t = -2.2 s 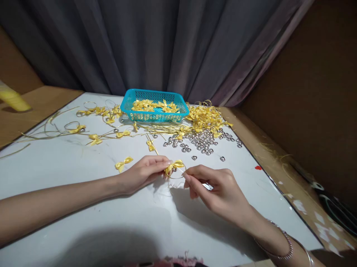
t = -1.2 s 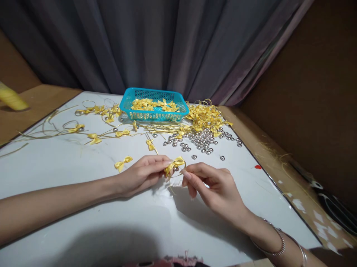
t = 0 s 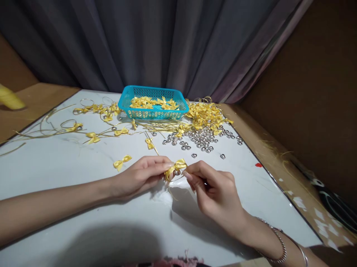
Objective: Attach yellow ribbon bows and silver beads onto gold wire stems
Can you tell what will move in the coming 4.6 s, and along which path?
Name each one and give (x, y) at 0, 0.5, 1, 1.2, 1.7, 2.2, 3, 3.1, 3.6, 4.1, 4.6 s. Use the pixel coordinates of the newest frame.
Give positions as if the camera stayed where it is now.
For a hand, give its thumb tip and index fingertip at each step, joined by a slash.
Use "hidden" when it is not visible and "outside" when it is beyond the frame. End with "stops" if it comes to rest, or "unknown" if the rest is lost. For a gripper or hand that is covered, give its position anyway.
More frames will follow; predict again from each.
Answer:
yellow ribbon bow with silver bead and gold loop: (175, 168) (176, 168) (176, 168) (175, 165) (176, 169) (174, 186) (175, 185) (174, 185) (176, 185) (176, 183) (175, 180)
needle with yellow thread: hidden hidden hidden hidden hidden hidden hidden (300, 137) (251, 135) (193, 154) (194, 155)
left hand: (173, 166)/(173, 174) (173, 166)/(171, 178) (174, 165)/(171, 178) (173, 162)/(170, 175) (173, 165)/(171, 178) (175, 180)/(171, 190) (170, 183)/(165, 192) (171, 182)/(165, 192) (174, 182)/(167, 192) (174, 180)/(166, 189) (173, 176)/(164, 186)
right hand: (193, 177)/(188, 184) (192, 180)/(188, 185) (187, 175)/(185, 183) (189, 170)/(185, 174) (187, 172)/(191, 170) (177, 178)/(185, 189) unknown

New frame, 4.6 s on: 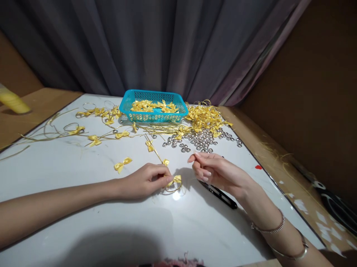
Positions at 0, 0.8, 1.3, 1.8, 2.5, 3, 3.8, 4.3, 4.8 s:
yellow ribbon bow with silver bead and gold loop: (174, 182) (174, 184) (176, 179) (174, 180) (175, 180) (174, 171) (175, 170) stops
needle with yellow thread: (192, 157) hidden hidden hidden hidden (190, 166) (177, 183) (178, 177) (177, 178)
left hand: (172, 178)/(164, 188) (172, 178)/(171, 190) (174, 181)/(170, 188) (173, 179)/(170, 188) (174, 177)/(172, 188) (171, 169)/(172, 181) (171, 169)/(172, 179) stops
right hand: (193, 153)/(190, 163) (179, 175)/(178, 190) (185, 173)/(183, 188) (184, 173)/(179, 184) (184, 171)/(176, 180) (195, 165)/(190, 176) (182, 188)/(193, 205) (179, 175)/(184, 193) (180, 178)/(180, 190)

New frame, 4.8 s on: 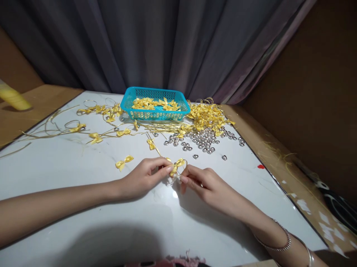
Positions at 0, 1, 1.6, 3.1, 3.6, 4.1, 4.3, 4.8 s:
right hand: (182, 177)/(182, 189) (181, 174)/(182, 183) (183, 176)/(181, 181) (179, 178)/(183, 192) (184, 183)/(191, 197) (177, 171)/(175, 184) (175, 171)/(174, 187) (174, 172)/(174, 187)

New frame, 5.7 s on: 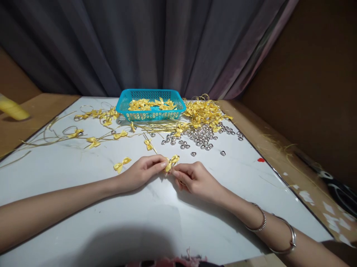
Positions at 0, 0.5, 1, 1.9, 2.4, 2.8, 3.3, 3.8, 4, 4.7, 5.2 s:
yellow ribbon bow with silver bead and gold loop: (171, 163) (172, 163) (172, 162) (171, 163) (171, 164) (169, 162) (170, 163) (170, 163) (170, 164) (170, 185) (173, 185)
left hand: (167, 163)/(167, 173) (167, 163)/(168, 172) (169, 164)/(169, 170) (167, 165)/(168, 175) (166, 166)/(168, 176) (165, 163)/(165, 173) (166, 163)/(163, 173) (166, 162)/(163, 173) (165, 163)/(162, 174) (171, 179)/(173, 188) (174, 181)/(169, 191)
right hand: (173, 172)/(179, 188) (175, 172)/(180, 186) (179, 176)/(177, 181) (183, 172)/(173, 180) (175, 172)/(170, 182) (171, 171)/(166, 178) (168, 175)/(176, 191) (170, 175)/(175, 188) (170, 177)/(174, 190) (169, 172)/(172, 157) (170, 171)/(173, 151)

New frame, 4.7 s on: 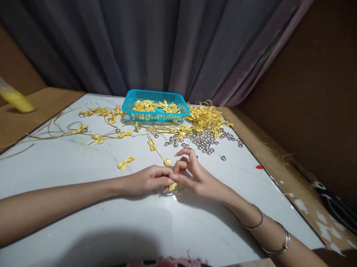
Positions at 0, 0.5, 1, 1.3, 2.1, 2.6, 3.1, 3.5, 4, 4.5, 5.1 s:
yellow ribbon bow with silver bead and gold loop: (175, 186) (177, 186) (178, 183) (177, 185) (178, 191) (178, 194) (178, 190) (176, 184) (179, 181) (173, 170) (172, 164)
needle with yellow thread: hidden hidden (180, 170) (187, 163) (206, 144) (239, 131) (210, 160) (185, 183) (197, 175) (190, 177) hidden
left hand: (175, 180)/(176, 188) (178, 182)/(172, 192) (177, 178)/(171, 188) (175, 180)/(175, 187) (177, 188)/(169, 196) (174, 193)/(168, 200) (177, 188)/(169, 196) (175, 176)/(171, 189) (176, 176)/(172, 186) (173, 166)/(169, 178) (172, 164)/(173, 174)
right hand: (174, 173)/(177, 158) (175, 172)/(179, 153) (180, 162)/(182, 152) (172, 173)/(185, 180) (209, 137)/(219, 152) (243, 119)/(254, 137) (188, 182)/(204, 191) (184, 187)/(196, 197) (210, 154)/(208, 161) (193, 177)/(195, 177) (170, 169)/(169, 174)

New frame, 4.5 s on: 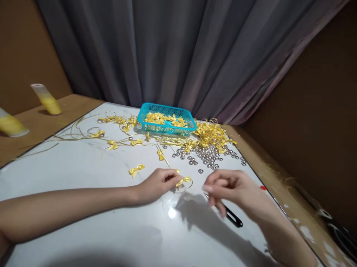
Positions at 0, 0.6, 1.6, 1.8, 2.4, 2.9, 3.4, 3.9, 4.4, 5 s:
yellow ribbon bow with silver bead and gold loop: (182, 181) (182, 175) (183, 178) (184, 179) (187, 190) (184, 182) (188, 195) (184, 180) (183, 177) (184, 177)
needle with yellow thread: (202, 188) hidden hidden hidden (191, 180) (192, 193) (190, 185) (182, 197) hidden hidden
left hand: (182, 178)/(178, 189) (182, 175)/(182, 185) (182, 178)/(180, 186) (181, 179)/(179, 188) (185, 192)/(180, 201) (182, 184)/(177, 193) (185, 199)/(183, 208) (183, 181)/(180, 189) (183, 178)/(180, 187) (184, 174)/(176, 187)
right hand: (206, 188)/(206, 189) (181, 180)/(179, 185) (189, 181)/(188, 180) (185, 183)/(189, 183) (191, 173)/(193, 187) (192, 194)/(202, 207) (189, 178)/(193, 191) (190, 199)/(195, 212) (182, 191)/(181, 189) (185, 192)/(180, 191)

